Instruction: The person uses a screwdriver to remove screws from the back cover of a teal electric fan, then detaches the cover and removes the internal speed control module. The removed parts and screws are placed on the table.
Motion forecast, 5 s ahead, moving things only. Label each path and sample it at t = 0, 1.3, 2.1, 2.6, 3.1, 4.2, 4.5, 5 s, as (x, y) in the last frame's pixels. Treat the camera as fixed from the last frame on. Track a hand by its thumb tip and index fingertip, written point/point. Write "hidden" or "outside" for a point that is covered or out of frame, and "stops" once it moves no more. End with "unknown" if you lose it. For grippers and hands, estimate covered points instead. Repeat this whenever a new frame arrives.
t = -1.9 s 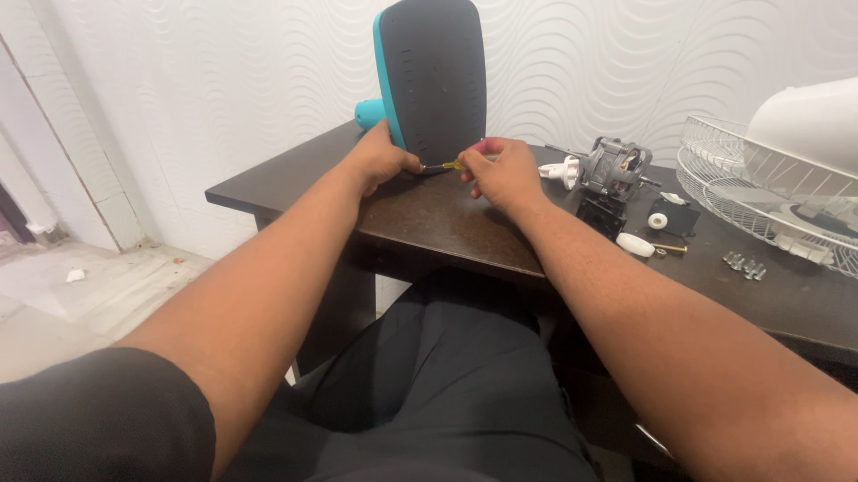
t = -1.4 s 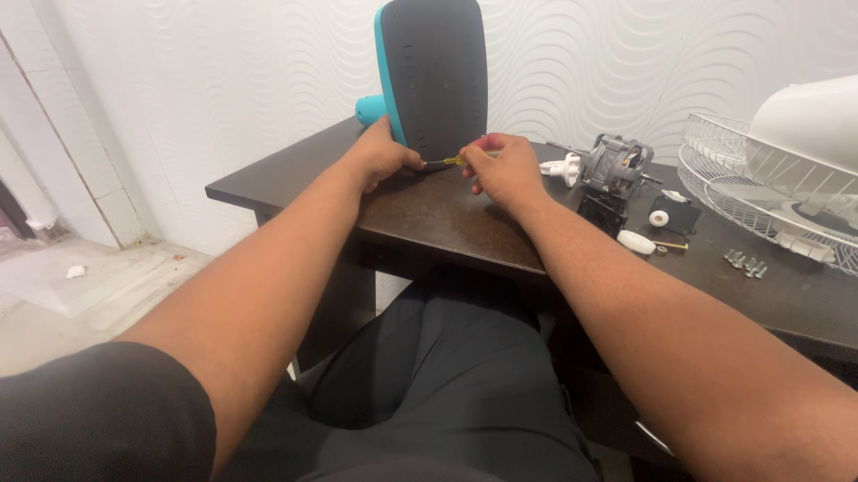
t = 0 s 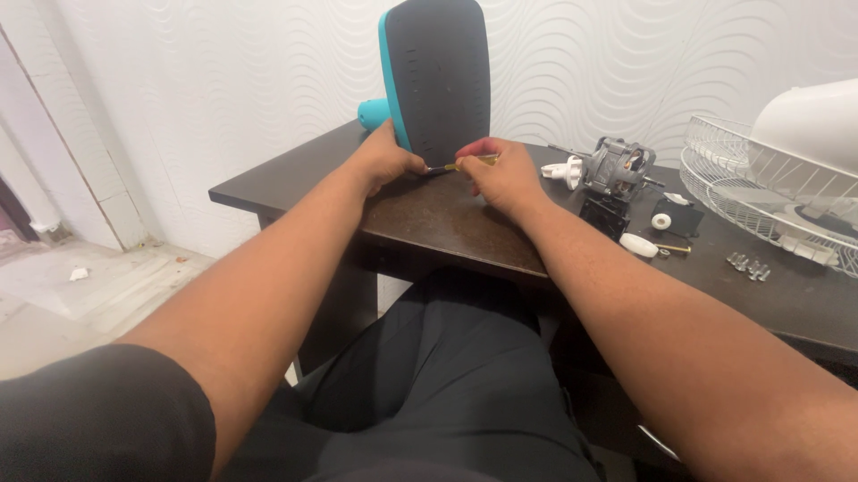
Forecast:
teal fan base: (389, 84) (403, 87) (388, 81) (373, 78) stops
yellow screwdriver: (459, 165) (458, 172) (483, 156) (493, 157) (495, 160) hidden hidden hidden
small silver screw: (428, 169) (434, 175) (456, 172) (456, 172) (456, 172) hidden hidden hidden
left hand: (425, 169)/(410, 125) (429, 178)/(409, 126) (420, 141)/(403, 128) (413, 138)/(397, 124) stops
right hand: (461, 161)/(459, 159) (466, 162)/(468, 168) (486, 152)/(491, 157) (484, 157)/(490, 159) (483, 162)/(488, 161) (461, 186)/(462, 185) (467, 186)/(478, 192) (482, 174)/(487, 177)

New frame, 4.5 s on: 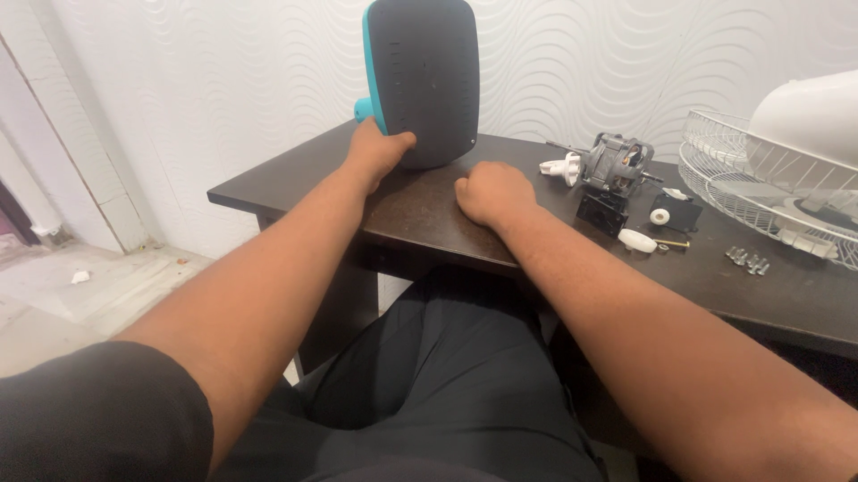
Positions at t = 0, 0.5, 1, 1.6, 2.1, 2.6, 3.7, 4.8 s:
teal fan base: (371, 78) (369, 75) (361, 72) (352, 77) (350, 77) (361, 76) stops
yellow screwdriver: hidden hidden (476, 162) (485, 154) (483, 155) (495, 157) (487, 152) (497, 151)
left hand: (412, 139)/(397, 126) (411, 137)/(396, 125) (400, 122)/(377, 114) (410, 109)/(382, 108) (410, 110)/(385, 109) (414, 111)/(392, 115) stops
right hand: (466, 183)/(476, 189) (481, 170)/(486, 173) (463, 165)/(463, 164) (494, 152)/(490, 160) (496, 151)/(491, 162) (505, 150)/(500, 163) (500, 141)/(509, 152) (499, 141)/(510, 148)

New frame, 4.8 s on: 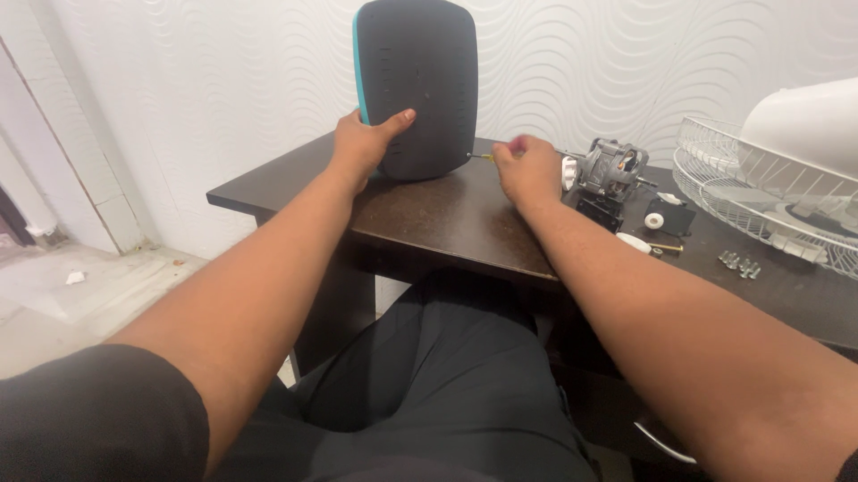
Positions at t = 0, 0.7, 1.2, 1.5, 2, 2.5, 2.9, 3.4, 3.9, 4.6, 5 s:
yellow screwdriver: (493, 157) (496, 157) (500, 156) (503, 153) (506, 152) (505, 151) (502, 152) (505, 152) (519, 146) (448, 189) (437, 186)
right hand: (496, 146)/(507, 153) (502, 138)/(503, 155) (510, 138)/(509, 152) (491, 153)/(498, 150) (494, 155)/(489, 147) (492, 156)/(489, 148) (495, 146)/(497, 150) (493, 149)/(497, 150) (507, 141)/(505, 144) (456, 176)/(456, 174) (490, 161)/(497, 161)

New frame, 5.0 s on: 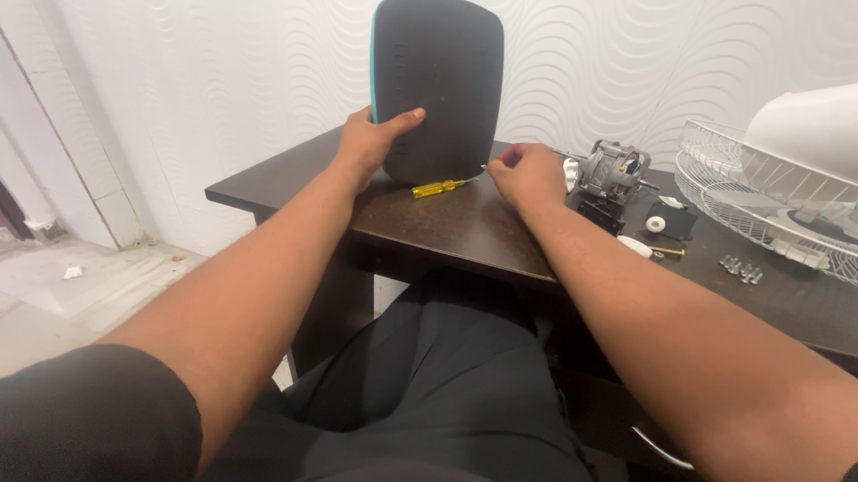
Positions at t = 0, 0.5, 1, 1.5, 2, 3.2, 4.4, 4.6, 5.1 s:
right hand: (495, 165)/(502, 165) (487, 171)/(499, 171) (489, 173)/(499, 172) (489, 167)/(502, 173) (491, 173)/(500, 171) (519, 143)/(530, 148) (727, 258)/(735, 255) (696, 280)/(713, 277) (699, 283)/(715, 279)

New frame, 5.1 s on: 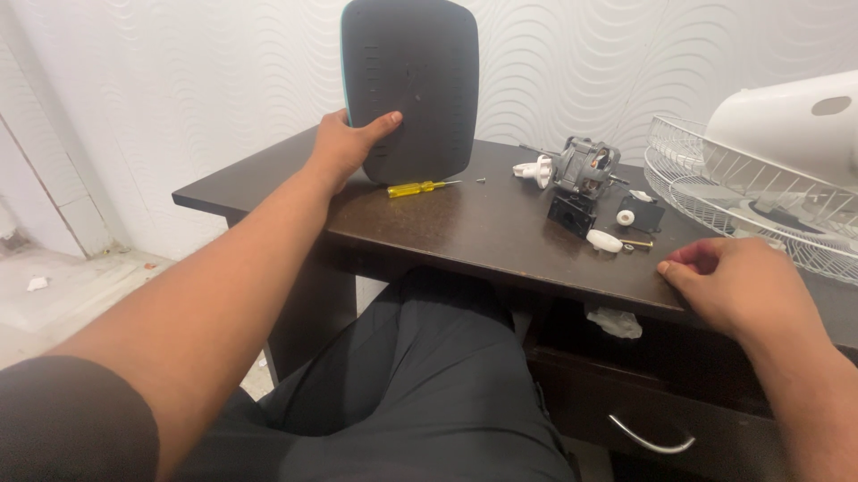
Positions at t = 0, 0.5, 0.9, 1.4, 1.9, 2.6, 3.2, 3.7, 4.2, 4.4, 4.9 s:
small silver screw: (480, 179) (480, 179) (480, 179) (480, 179) (480, 179) hidden hidden hidden hidden hidden (674, 277)
right hand: (668, 272)/(683, 268) (637, 293)/(646, 281) (638, 283)/(644, 284) (663, 266)/(667, 273) (560, 217)/(565, 212) (498, 201)/(485, 198) (654, 271)/(655, 262) (679, 283)/(677, 274) (662, 310)/(670, 298) (656, 317)/(671, 280) (644, 332)/(668, 286)

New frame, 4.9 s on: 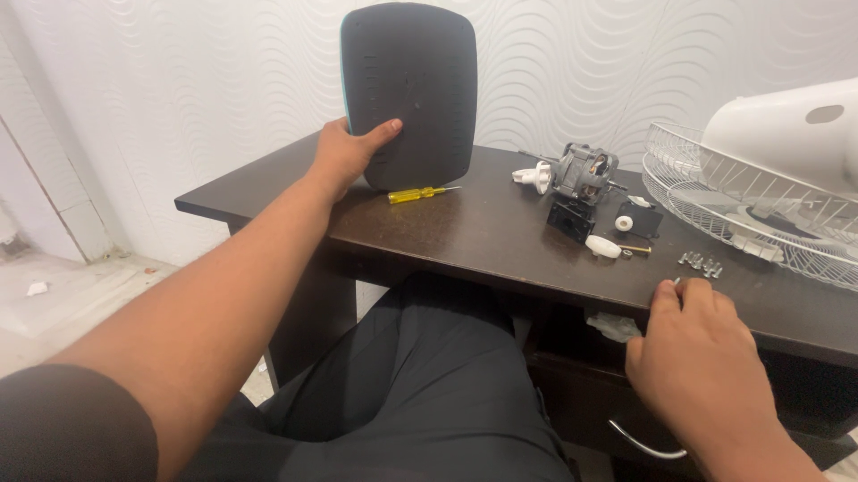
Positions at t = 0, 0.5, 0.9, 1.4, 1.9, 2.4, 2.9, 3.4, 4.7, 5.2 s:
teal fan base: (345, 88) (345, 88) (346, 87) (347, 87) (344, 89) (347, 97) (342, 93) (339, 89) (344, 83) (358, 75)
dark gray vented cover: (410, 96) (412, 96) (412, 95) (412, 95) (409, 98) (411, 100) (409, 96) (406, 93) (412, 95) (429, 90)
left hand: (397, 125)/(382, 130) (397, 124)/(381, 130) (399, 124)/(383, 130) (398, 124)/(381, 132) (396, 124)/(375, 122) (382, 118)/(361, 113) (380, 117)/(337, 111) (366, 120)/(334, 122) (350, 102)/(336, 107) (351, 89)/(352, 111)
right hand: (647, 336)/(671, 290) (636, 317)/(653, 299) (653, 290)/(668, 280) (670, 279)/(681, 264) (581, 249)/(593, 266) (463, 136)/(475, 125) (469, 147)/(472, 148) (467, 150)/(466, 155) (461, 128)/(478, 151) (478, 106)/(487, 111)

